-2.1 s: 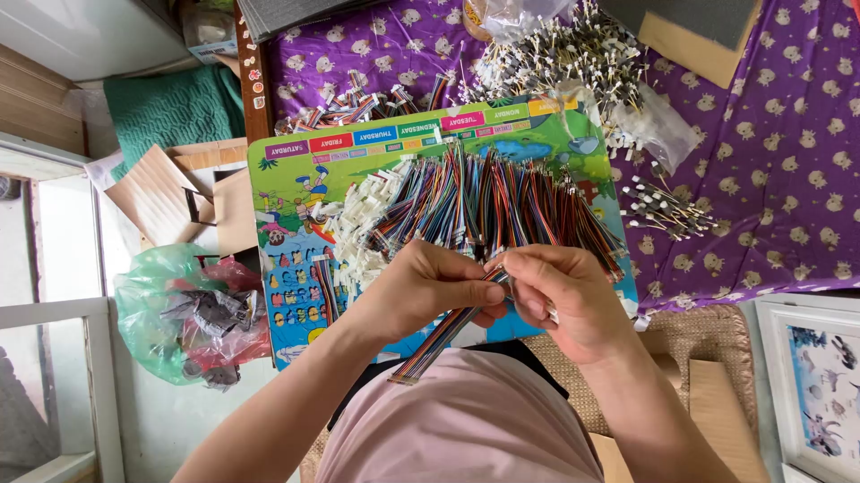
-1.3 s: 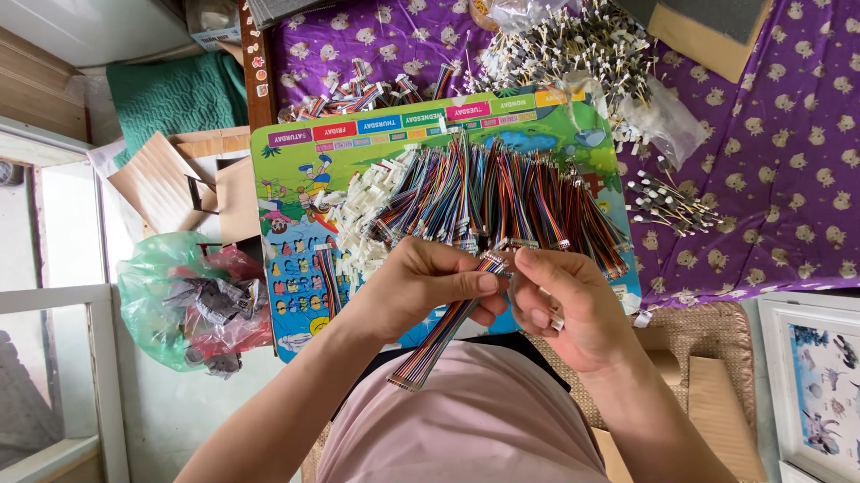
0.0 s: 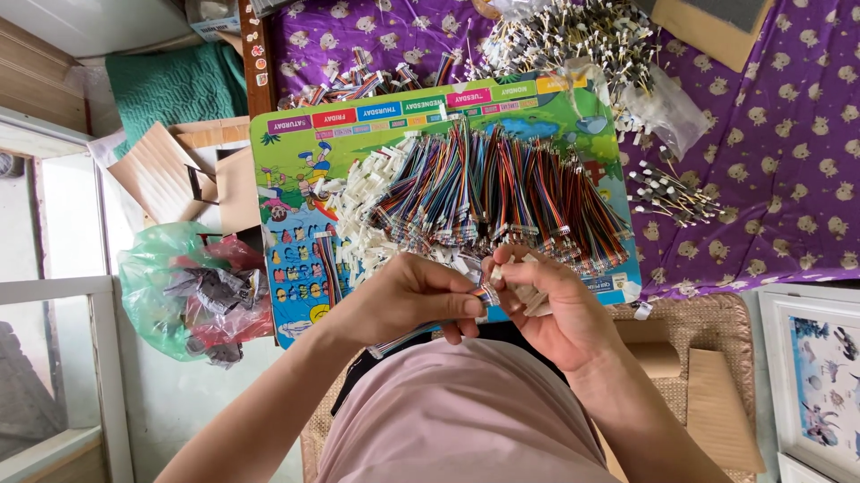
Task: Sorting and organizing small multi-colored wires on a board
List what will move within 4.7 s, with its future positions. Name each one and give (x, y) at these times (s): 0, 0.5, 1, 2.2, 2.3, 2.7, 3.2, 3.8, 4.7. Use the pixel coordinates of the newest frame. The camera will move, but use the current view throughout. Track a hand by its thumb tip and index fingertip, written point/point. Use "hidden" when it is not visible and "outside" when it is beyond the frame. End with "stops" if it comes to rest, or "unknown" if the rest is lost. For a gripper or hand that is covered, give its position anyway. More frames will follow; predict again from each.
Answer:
multicolored ribbon cable: (419, 330) (423, 331) (416, 325) (398, 311) (395, 310) (397, 303) (397, 302) (458, 303) (328, 285)
left hand: (483, 312)/(487, 317) (483, 320)/(486, 322) (481, 318)/(487, 317) (470, 318)/(476, 312) (472, 319)/(480, 313) (470, 310)/(474, 304) (468, 311)/(475, 304) (456, 312)/(461, 326) (314, 247)/(312, 253)
right hand: (508, 272)/(497, 255) (493, 298)/(481, 293) (494, 309)/(481, 291) (500, 301)/(487, 284) (499, 305)/(486, 287) (495, 298)/(486, 288) (488, 294)/(483, 287) (481, 301)/(480, 292) (557, 208)/(552, 223)

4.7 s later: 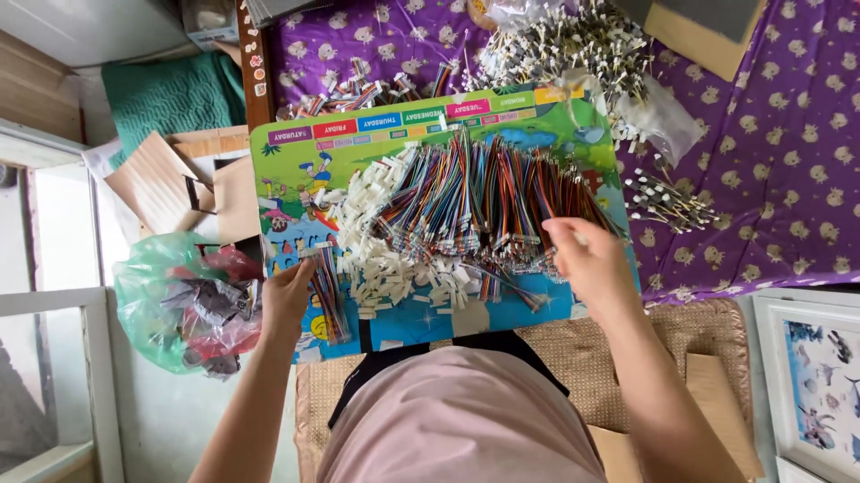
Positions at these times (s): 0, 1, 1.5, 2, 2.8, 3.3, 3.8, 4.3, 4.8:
multicolored ribbon cable: hidden (511, 196) (465, 216) (427, 256) (455, 323) (445, 319) (437, 320) (428, 316) (412, 325)
left hand: (312, 256)/(310, 262) (521, 252)/(519, 276) (500, 259)/(497, 284) (434, 171)/(442, 185) (516, 280)/(512, 289) (516, 286)/(507, 296) (497, 275)/(497, 293) (498, 278)/(495, 288) (481, 303)/(481, 315)
right hand: (555, 216)/(550, 231) (510, 277)/(507, 294) (489, 296)/(492, 317) (504, 314)/(510, 317) (514, 258)/(503, 270) (516, 246)/(496, 252) (501, 247)/(489, 248) (511, 254)/(490, 255) (493, 300)/(479, 276)

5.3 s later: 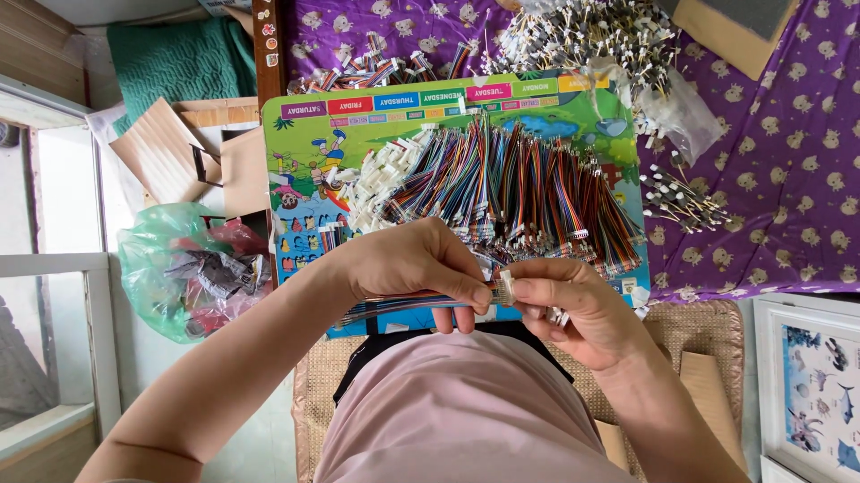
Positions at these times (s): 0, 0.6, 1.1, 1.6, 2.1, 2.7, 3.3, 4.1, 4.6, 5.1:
multicolored ribbon cable: (410, 301) (414, 307) (415, 311) (413, 308) (471, 302) (471, 275) (340, 254) (321, 253) stops
multicolored ribbon cable: hidden hidden hidden hidden hidden hidden hidden (524, 206) (497, 191) (471, 291)
handful of white plastic connectors: (558, 315) (563, 324) (562, 329) (551, 299) (542, 304) (539, 287) (603, 237) hidden hidden (534, 268)
left hand: (493, 305)/(495, 306) (493, 318)/(494, 318) (494, 325)/(493, 324) (491, 318)/(490, 317) (475, 304)/(472, 328) (481, 285)/(464, 305) (334, 223)/(323, 210) (547, 269)/(538, 287) (526, 238)/(530, 242) (533, 242)/(526, 247)
right hand: (524, 293)/(506, 276) (521, 303)/(506, 288) (520, 308)/(504, 296) (508, 308)/(500, 295) (493, 304)/(495, 295) (495, 280)/(496, 271) (579, 231)/(584, 233) (531, 281)/(525, 299) (514, 274)/(519, 304) (526, 208)/(515, 228)

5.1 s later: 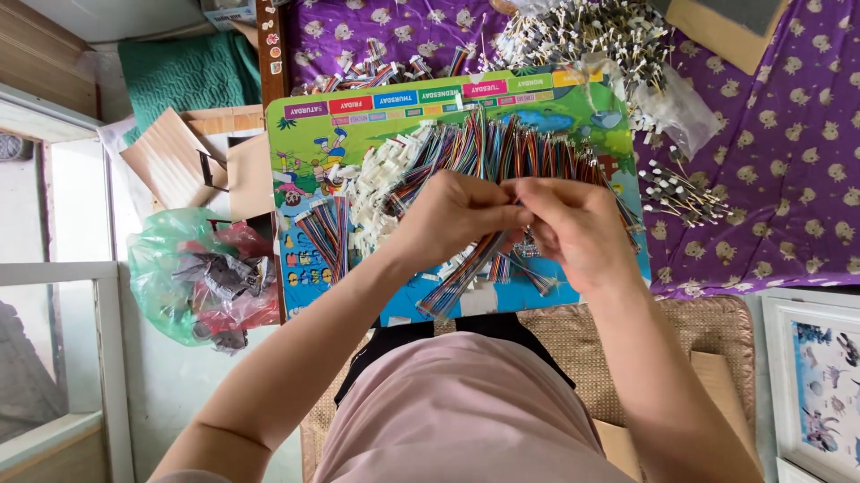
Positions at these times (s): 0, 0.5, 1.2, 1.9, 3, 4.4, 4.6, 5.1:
multicolored ribbon cable: (468, 268) (451, 272) (453, 278) (452, 280) (432, 284) (414, 278) stops
handful of white plastic connectors: (528, 244) (550, 260) hidden hidden (534, 290) (544, 288) (544, 287) (535, 284)
left hand: (525, 217)/(520, 223) (499, 229)/(502, 232) (504, 239)/(505, 245) (500, 233)/(504, 243) (497, 271)/(499, 275) (478, 282)/(478, 286) (480, 281)/(478, 285) (485, 278)/(487, 279)
right hand: (518, 185)/(509, 207) (522, 192)/(518, 237) (511, 203)/(511, 238) (507, 209)/(496, 233) (504, 269)/(489, 255) (505, 271)/(492, 260) (505, 268)/(490, 257) (505, 256)/(488, 251)

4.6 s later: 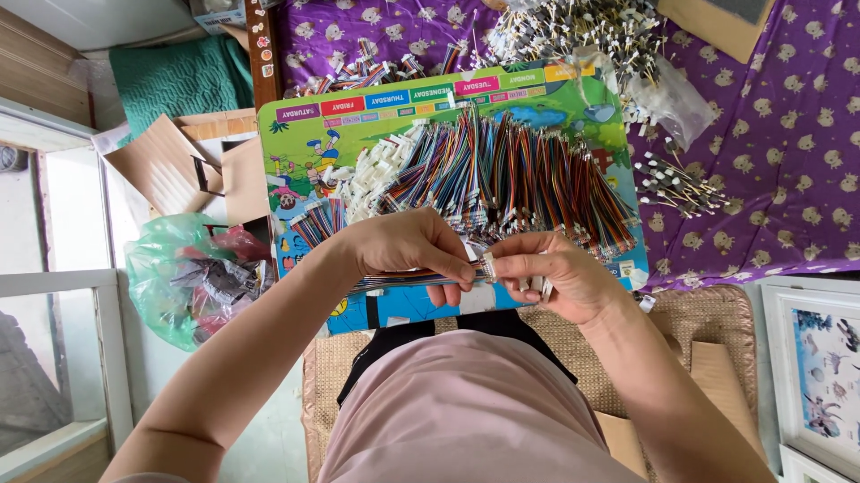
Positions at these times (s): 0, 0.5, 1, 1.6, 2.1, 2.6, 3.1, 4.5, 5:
multicolored ribbon cable: (410, 280) (412, 284) (410, 298) (416, 309) (416, 300) (417, 305) (416, 308) (466, 273) (337, 269)
handful of white plastic connectors: (540, 286) (531, 282) (535, 295) (545, 302) (548, 298) (547, 303) (537, 272) hidden hidden
left hand: (475, 282)/(474, 286) (479, 279)/(482, 280) (477, 289)/(478, 289) (484, 295)/(486, 296) (481, 289)/(482, 291) (481, 295)/(481, 295) (484, 293)/(482, 295) (478, 281)/(465, 296) (330, 233)/(326, 233)
right hand: (500, 267)/(485, 257) (500, 256)/(484, 251) (505, 268)/(487, 263) (508, 284)/(492, 267) (507, 280)/(494, 264) (504, 281)/(494, 268) (499, 279)/(493, 268) (485, 272)/(486, 264) (501, 222)/(518, 217)

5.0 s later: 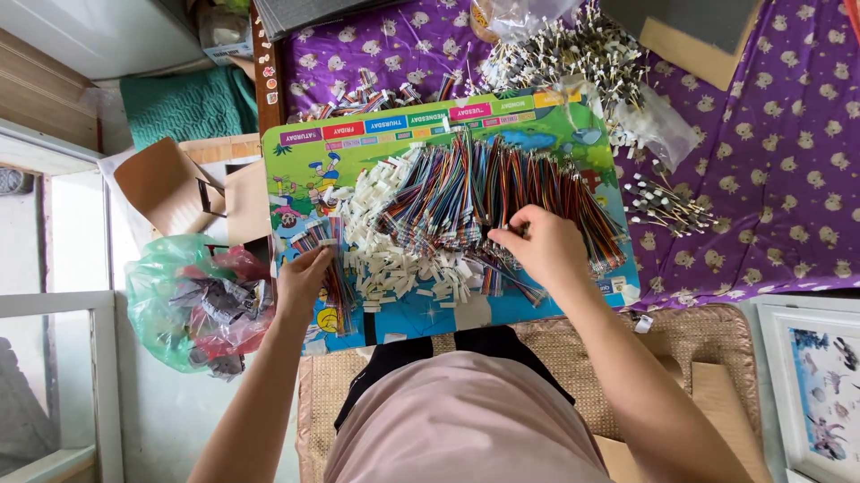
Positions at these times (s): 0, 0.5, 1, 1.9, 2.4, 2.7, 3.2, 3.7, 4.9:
multicolored ribbon cable: hidden (480, 196) (492, 201) (459, 304) (457, 308) (457, 308) (445, 311) (435, 294) (403, 291)
handful of white plastic connectors: hidden (553, 295) hidden hidden (540, 299) (539, 297) (536, 289) (533, 280) (531, 293)
left hand: (329, 250)/(326, 251) (468, 253)/(480, 242) (501, 260)/(505, 268) (505, 261)/(501, 275) (500, 277)/(498, 286) (502, 275)/(500, 284) (495, 274)/(494, 283) (480, 254)/(483, 265) (470, 289)/(471, 290)
right hand: (494, 238)/(510, 233) (529, 240)/(512, 245) (484, 283)/(487, 310) (505, 229)/(500, 253) (512, 242)/(505, 259) (508, 241)/(501, 257) (492, 242)/(481, 248) (524, 259)/(488, 223) (505, 273)/(489, 260)

